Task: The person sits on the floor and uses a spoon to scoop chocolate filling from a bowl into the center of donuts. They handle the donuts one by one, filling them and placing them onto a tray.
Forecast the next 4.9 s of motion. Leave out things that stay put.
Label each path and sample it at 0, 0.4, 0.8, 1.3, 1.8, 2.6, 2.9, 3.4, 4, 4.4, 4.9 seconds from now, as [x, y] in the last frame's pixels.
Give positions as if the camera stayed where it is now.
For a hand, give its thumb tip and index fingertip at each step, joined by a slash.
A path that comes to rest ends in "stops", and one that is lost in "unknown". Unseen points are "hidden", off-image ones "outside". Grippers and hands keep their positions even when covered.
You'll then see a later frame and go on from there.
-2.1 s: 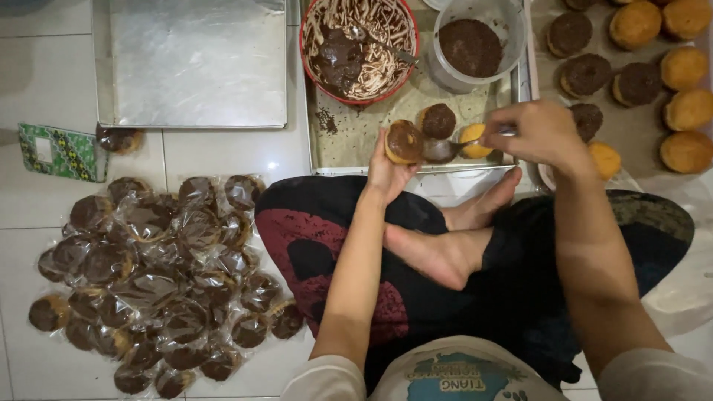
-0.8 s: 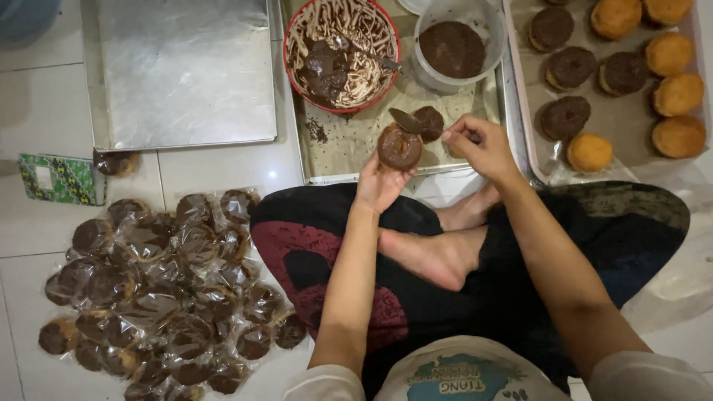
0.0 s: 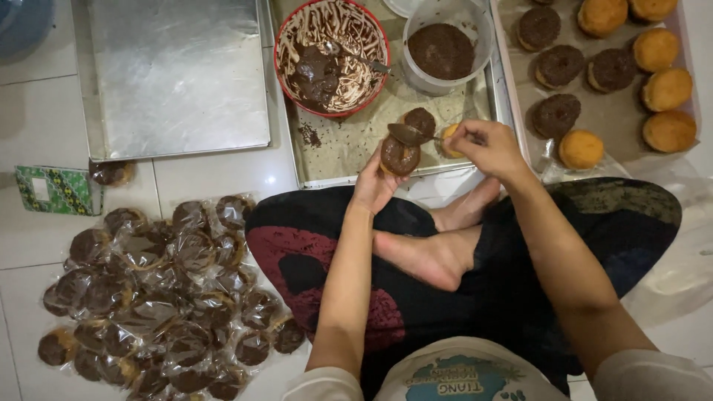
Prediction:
chocolate-glazed donut: [399, 155] [397, 152] [393, 146] [393, 143] [387, 140] [393, 147] [388, 148] [389, 149] [404, 155] [409, 163] [396, 151]
metal spoon: [430, 137] [432, 137] [443, 153] [449, 129] [437, 147] [442, 142] [438, 138] [437, 149] [435, 167] [447, 150] [459, 154]
left hand: [380, 143]/[399, 141] [379, 143]/[397, 143] [375, 137]/[391, 133] [371, 138]/[393, 134] [370, 143]/[385, 138] [377, 147]/[392, 142] [374, 148]/[388, 140] [376, 150]/[388, 142] [387, 154]/[397, 139] [393, 158]/[403, 148] [383, 153]/[389, 140]
right hand: [450, 144]/[450, 143] [446, 142]/[451, 141] [461, 154]/[469, 155] [468, 134]/[479, 136] [454, 149]/[461, 149] [457, 142]/[462, 140] [449, 145]/[452, 145] [448, 153]/[454, 152] [449, 170]/[452, 170] [470, 156]/[469, 157] [479, 156]/[489, 148]

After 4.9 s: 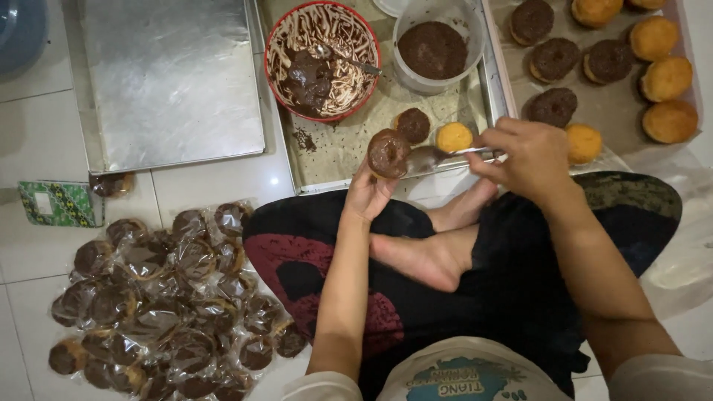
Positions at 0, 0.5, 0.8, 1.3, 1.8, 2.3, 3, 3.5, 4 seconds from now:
chocolate-glazed donut: [389, 154] [394, 150] [386, 146] [382, 149] [370, 142] [385, 154] [452, 201] [460, 199] [489, 210]
metal spoon: [449, 156] [424, 148] [446, 157] [427, 138] [406, 174] [428, 159] [519, 183] [552, 190] [578, 184]
left hand: [376, 156]/[381, 142] [377, 156]/[381, 141] [372, 151]/[376, 140] [369, 151]/[374, 137] [358, 157]/[361, 142] [360, 151]/[377, 141] [430, 185]/[439, 177] [443, 179]/[463, 174] [462, 183]/[485, 191]
right hand: [469, 157]/[479, 149] [440, 149]/[447, 150] [463, 157]/[483, 154] [446, 145]/[450, 142] [419, 175]/[420, 175] [442, 165]/[447, 159] [543, 189]/[548, 187] [573, 195]/[578, 194] [579, 199]/[584, 189]

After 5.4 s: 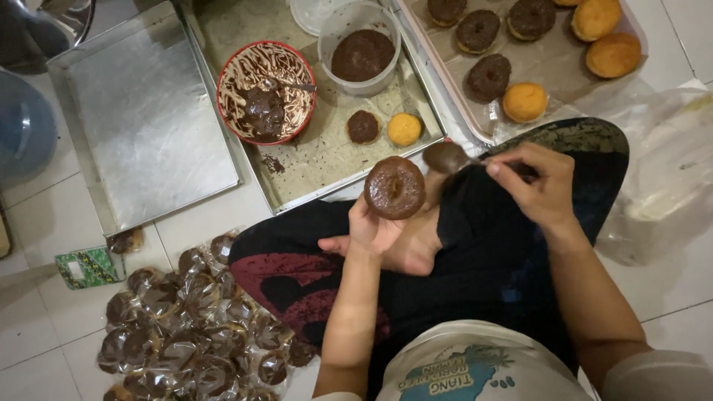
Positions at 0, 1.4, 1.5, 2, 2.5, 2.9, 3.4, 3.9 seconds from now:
chocolate-glazed donut: [394, 188] [398, 195] [400, 193] [390, 178] [374, 165] [354, 176] [292, 206] [377, 210]
metal spoon: [474, 162] [446, 166] [446, 166] [457, 161] [412, 174] [398, 144] [285, 124] hidden
left hand: [371, 183]/[393, 179] [377, 186]/[390, 175] [376, 186]/[388, 175] [372, 180]/[387, 169] [353, 173]/[358, 158] [334, 177]/[337, 158] [277, 214]/[281, 195] [356, 214]/[373, 200]
right hand: [485, 163]/[488, 159] [462, 168]/[464, 166] [463, 162]/[464, 164] [468, 155]/[475, 155] [422, 163]/[426, 160] [400, 138]/[400, 137] [285, 132]/[283, 100] [476, 204]/[481, 174]

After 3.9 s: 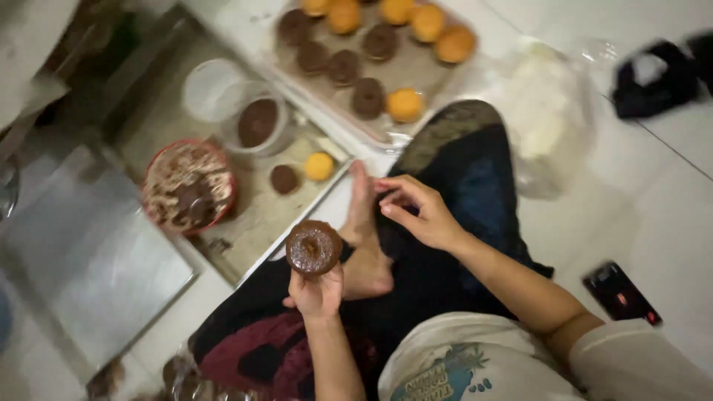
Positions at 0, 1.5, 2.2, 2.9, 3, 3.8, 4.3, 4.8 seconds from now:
chocolate-glazed donut: [313, 247] [400, 233] [363, 203] [334, 198] [333, 199] [336, 152] [354, 144] [268, 113]
black smartphone: [622, 296] [636, 291] [475, 176] [474, 163] stops
left hand: [295, 258]/[305, 240] [384, 246]/[396, 222] [347, 216]/[360, 169] [319, 212]/[318, 196] [318, 212]/[319, 199] [280, 148]/[263, 132] [274, 151]/[269, 150] [275, 215]/[264, 202]
right hand: [383, 208]/[377, 182] [624, 322]/[675, 277] [485, 216]/[500, 141] [358, 187]/[347, 177] [358, 190]/[347, 178] [353, 147]/[346, 147] [373, 144]/[369, 142] [273, 115]/[270, 96]

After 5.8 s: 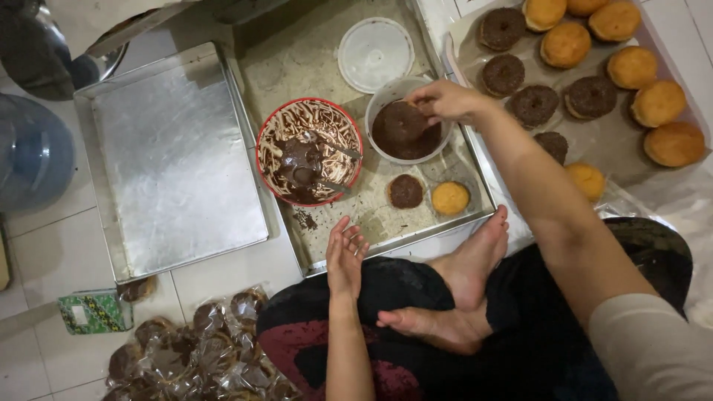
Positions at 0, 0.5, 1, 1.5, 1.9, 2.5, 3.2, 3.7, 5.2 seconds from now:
chocolate-glazed donut: [408, 119] [399, 122] [392, 125] [421, 127] [432, 120] [477, 111] [646, 138] [611, 150] [614, 152]
left hand: [335, 233]/[346, 218] [338, 234]/[348, 220] [337, 236]/[346, 221] [339, 238]/[347, 222] [329, 239]/[340, 223] [332, 244]/[341, 228] [337, 254]/[352, 232] [384, 237]/[397, 225] [382, 226]/[371, 217]
right hand: [419, 108]/[406, 105] [394, 126]/[398, 130] [390, 132]/[393, 128] [426, 145]/[408, 112] [437, 123]/[426, 99] [456, 94]/[462, 125] [636, 152]/[632, 126] [624, 153]/[629, 143] [433, 292]/[423, 267]

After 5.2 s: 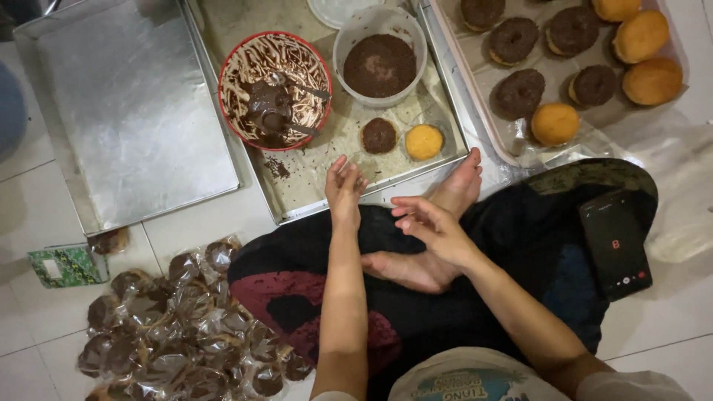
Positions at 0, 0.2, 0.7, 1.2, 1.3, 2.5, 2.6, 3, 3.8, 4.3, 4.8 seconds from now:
left hand: [355, 166]/[345, 158] [358, 167]/[345, 158] [360, 169]/[347, 158] [361, 168]/[345, 156] [360, 168]/[344, 155] [342, 160]/[361, 143] [340, 161]/[364, 142] [336, 157]/[370, 140] [334, 151]/[366, 136] stops
right hand: [403, 224]/[393, 201] [401, 227]/[392, 204] [408, 228]/[399, 204] [416, 226]/[407, 202] [416, 227]/[407, 202] outside outside outside outside outside outside

